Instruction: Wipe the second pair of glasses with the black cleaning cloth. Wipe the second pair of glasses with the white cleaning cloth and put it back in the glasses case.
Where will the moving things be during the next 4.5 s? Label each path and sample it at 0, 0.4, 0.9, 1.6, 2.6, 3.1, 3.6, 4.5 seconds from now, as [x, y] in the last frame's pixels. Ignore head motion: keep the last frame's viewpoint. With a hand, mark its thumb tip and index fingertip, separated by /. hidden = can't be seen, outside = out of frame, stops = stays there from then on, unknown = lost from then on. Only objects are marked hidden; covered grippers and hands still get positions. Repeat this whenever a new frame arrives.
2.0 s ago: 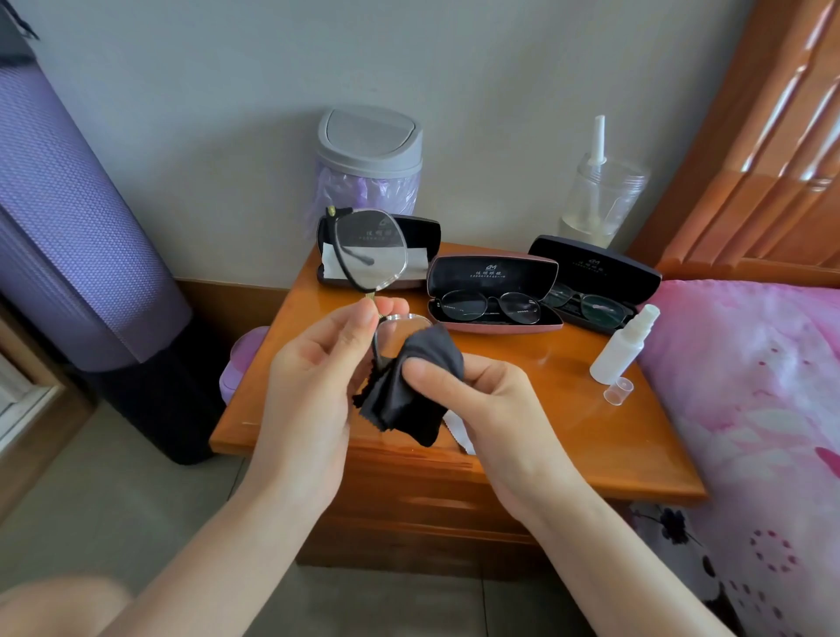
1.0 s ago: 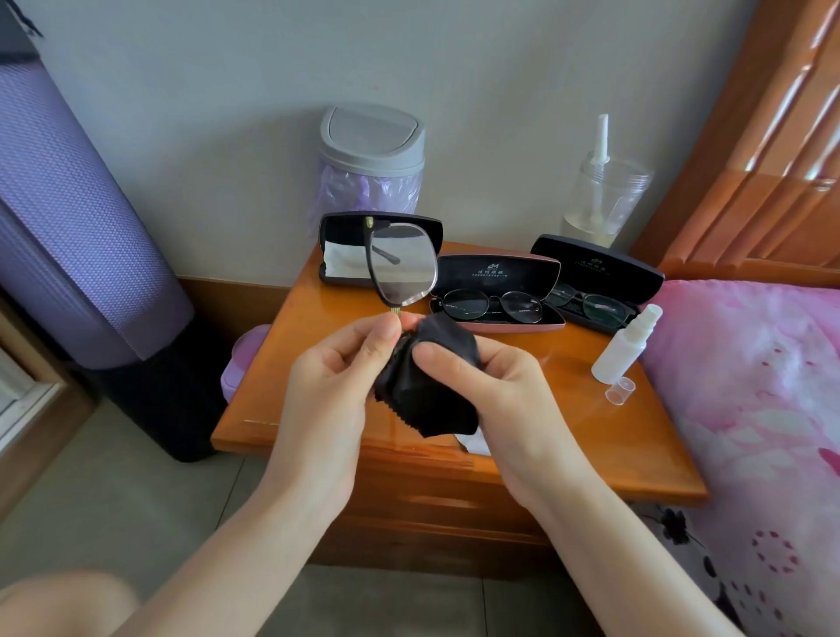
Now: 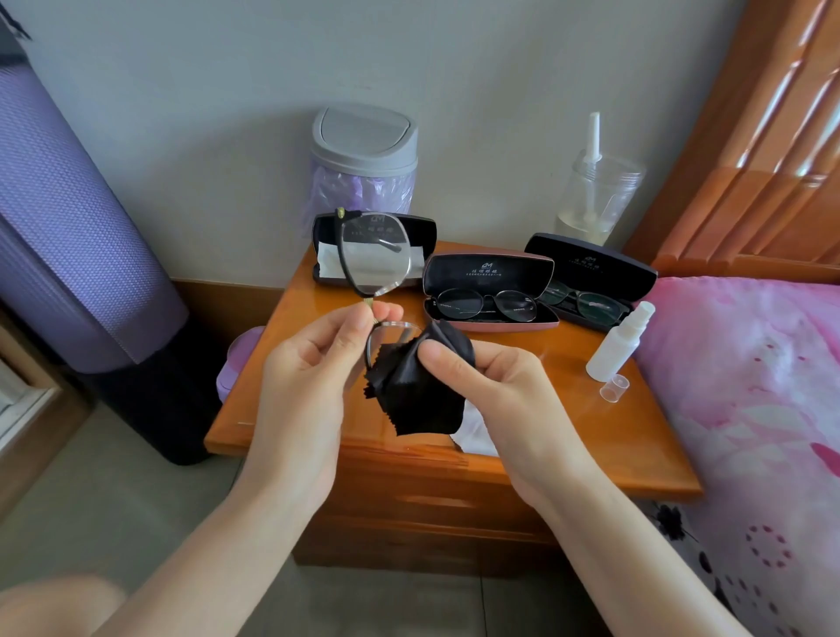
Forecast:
black half-rim glasses with gold bridge: [378, 305] [369, 303] [358, 293] [366, 301] [396, 316] [403, 317] [402, 317] [416, 324]
black cleaning cloth: [420, 381] [406, 398] [494, 364] [566, 401] stops
white cleaning cloth: [474, 432] [474, 432] [474, 432] [468, 422] [454, 356] [467, 366] [442, 344] [453, 351]
left hand: [361, 314]/[392, 309] [348, 311]/[377, 303] [335, 299]/[365, 291] [344, 304]/[371, 299] [378, 323]/[410, 318] [385, 323]/[418, 315] [383, 323]/[420, 321] [398, 329]/[437, 328]
right hand: [428, 351]/[402, 356] [396, 392]/[385, 380] [471, 351]/[467, 339] [434, 398]/[468, 400] [489, 325]/[467, 320] [495, 323]/[483, 315] [472, 330]/[450, 337] [494, 307]/[474, 299]

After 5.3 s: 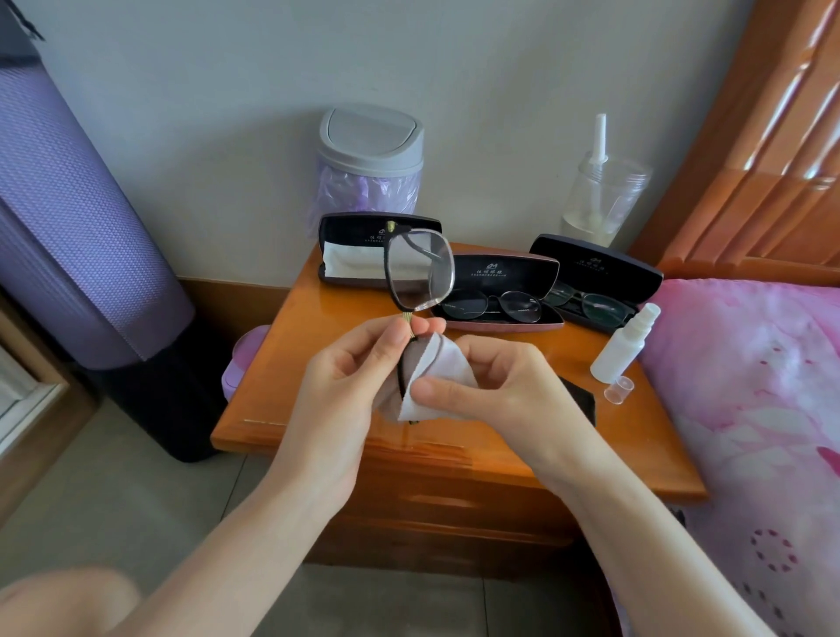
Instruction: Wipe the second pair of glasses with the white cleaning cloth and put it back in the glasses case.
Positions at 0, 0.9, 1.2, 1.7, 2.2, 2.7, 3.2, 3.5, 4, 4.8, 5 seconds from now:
black half-rim glasses with gold bridge: [416, 319] [414, 315] [410, 313] [425, 319] [426, 321] [397, 307] [427, 319] [420, 314] [424, 320] [380, 295] [391, 300]
white cleaning cloth: [428, 377] [430, 364] [427, 368] [446, 372] [442, 372] [422, 368] [438, 374] [433, 366] [445, 367] [411, 384] [416, 392]
left hand: [401, 327]/[432, 325] [403, 327]/[440, 322] [393, 323]/[425, 316] [414, 332]/[444, 323] [416, 334]/[440, 321] [380, 317]/[411, 308] [416, 326]/[445, 319] [403, 323]/[434, 311] [419, 335]/[444, 318] [372, 308]/[405, 291] [387, 318]/[416, 300]
right hand: [414, 386]/[414, 377] [406, 346]/[415, 370] [409, 361]/[410, 383] [425, 360]/[411, 359] [438, 344]/[410, 354] [409, 360]/[397, 377] [436, 343]/[411, 362] [448, 334]/[403, 360] [448, 337]/[418, 359] [392, 377]/[383, 383] [392, 379]/[387, 371]

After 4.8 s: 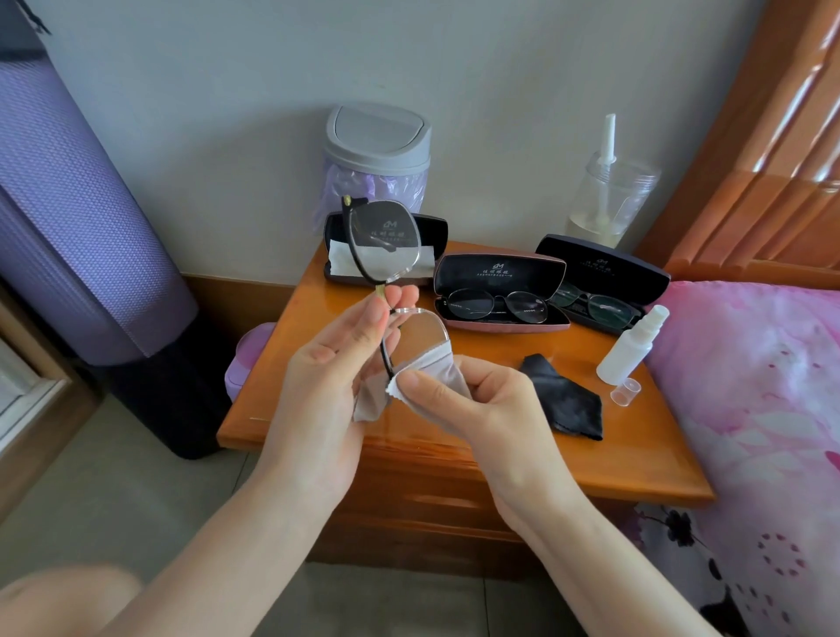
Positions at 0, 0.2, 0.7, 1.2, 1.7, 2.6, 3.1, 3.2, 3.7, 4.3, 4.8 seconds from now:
black half-rim glasses with gold bridge: [391, 294] [403, 299] [418, 308] [425, 317] [396, 301] [434, 319] [407, 313] [402, 311] [371, 298] [428, 322] [380, 301]
white cleaning cloth: [420, 384] [426, 392] [445, 378] [452, 377] [432, 379] [452, 375] [438, 371] [436, 372] [410, 389] [452, 378] [416, 385]
left hand: [383, 307]/[417, 291] [398, 317]/[428, 299] [411, 324]/[445, 305] [419, 332]/[450, 313] [383, 310]/[418, 302] [424, 320]/[459, 323] [394, 319]/[426, 313] [388, 316]/[418, 309] [356, 304]/[387, 293] [419, 330]/[442, 320] [363, 308]/[389, 299]
right hand: [402, 377]/[392, 382] [402, 379]/[396, 371] [445, 344]/[411, 348] [435, 349]/[412, 349] [412, 387]/[406, 383] [448, 343]/[415, 345] [454, 333]/[409, 369] [454, 333]/[426, 402] [396, 384]/[382, 395] [439, 348]/[412, 352] [391, 387]/[385, 387]

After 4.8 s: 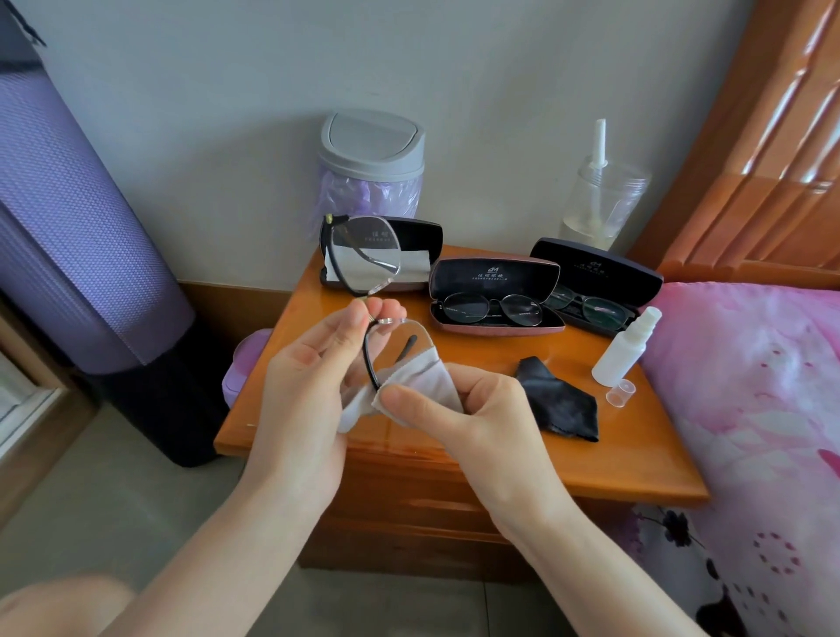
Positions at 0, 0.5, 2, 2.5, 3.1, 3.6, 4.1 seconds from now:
black half-rim glasses with gold bridge: [374, 307] [423, 327] [402, 318] [413, 329] [382, 308] [432, 330] [415, 330]
white cleaning cloth: [411, 390] [438, 387] [418, 396] [424, 390] [411, 394] [448, 387] [437, 385]
left hand: [357, 314]/[384, 305] [406, 337]/[434, 335] [387, 324]/[416, 325] [396, 331]/[417, 329] [366, 316]/[391, 309] [420, 337]/[452, 340] [402, 335]/[429, 330]
right hand: [387, 392]/[381, 392] [409, 374]/[397, 367] [406, 381]/[387, 375] [407, 368]/[393, 370] [386, 392]/[378, 390] [435, 358]/[412, 353] [444, 349]/[403, 360]

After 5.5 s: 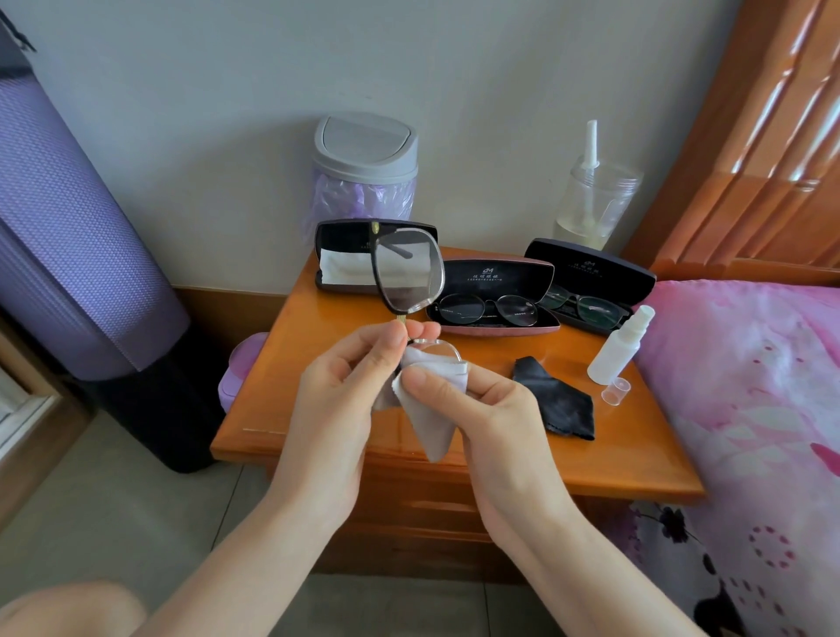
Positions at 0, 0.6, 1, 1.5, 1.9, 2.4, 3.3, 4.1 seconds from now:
black half-rim glasses with gold bridge: [409, 323] [402, 325] [378, 310] [429, 330] [422, 327] [394, 316] [430, 329] [395, 314]
white cleaning cloth: [430, 393] [424, 397] [409, 399] [444, 388] [443, 382] [438, 381] [444, 390] [421, 395]
left hand: [397, 331]/[427, 330] [386, 329]/[417, 326] [365, 317]/[386, 309] [418, 340]/[444, 334] [409, 342]/[430, 324] [381, 324]/[407, 311] [420, 343]/[451, 336] [383, 323]/[406, 315]
right hand: [415, 375]/[395, 365] [397, 384]/[388, 376] [388, 392]/[382, 389] [436, 359]/[410, 359] [452, 344]/[411, 357] [453, 340]/[426, 399] [430, 366]/[408, 365] [400, 395]/[392, 384]

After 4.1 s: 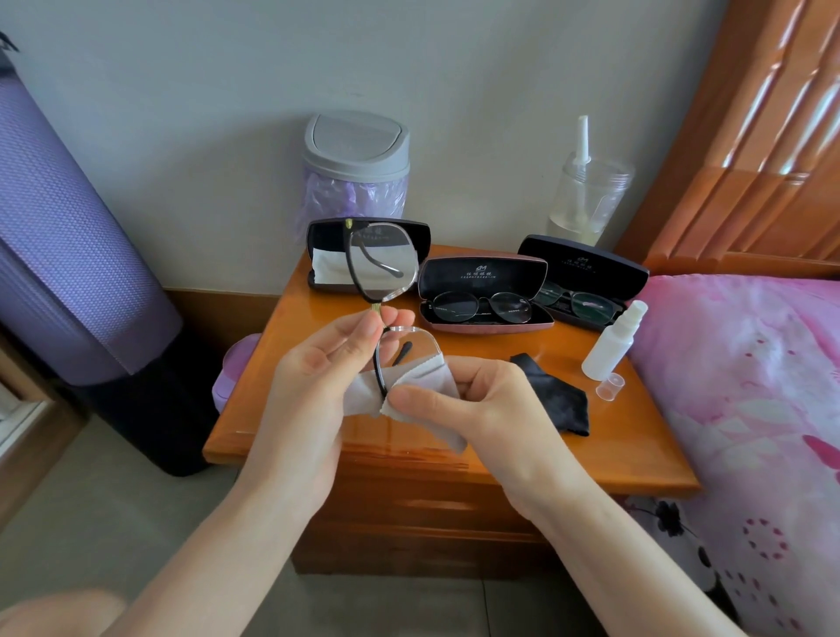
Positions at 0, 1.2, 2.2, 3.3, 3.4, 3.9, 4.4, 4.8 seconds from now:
black half-rim glasses with gold bridge: [386, 313] [376, 312] [387, 320] [404, 324] [404, 324] [394, 326] [373, 312] [416, 330]
white cleaning cloth: [413, 394] [413, 384] [432, 378] [429, 391] [426, 391] [415, 402] [407, 405] [427, 401]
left hand: [374, 323]/[397, 314] [361, 320]/[388, 312] [378, 328]/[405, 316] [397, 339]/[422, 326] [398, 338]/[422, 325] [381, 338]/[407, 324] [357, 320]/[382, 312] [399, 339]/[427, 339]
right hand: [393, 395]/[384, 384] [401, 379]/[386, 374] [443, 343]/[408, 385] [429, 353]/[397, 359] [429, 356]/[397, 359] [398, 372]/[384, 378] [388, 396]/[381, 395] [412, 362]/[394, 370]

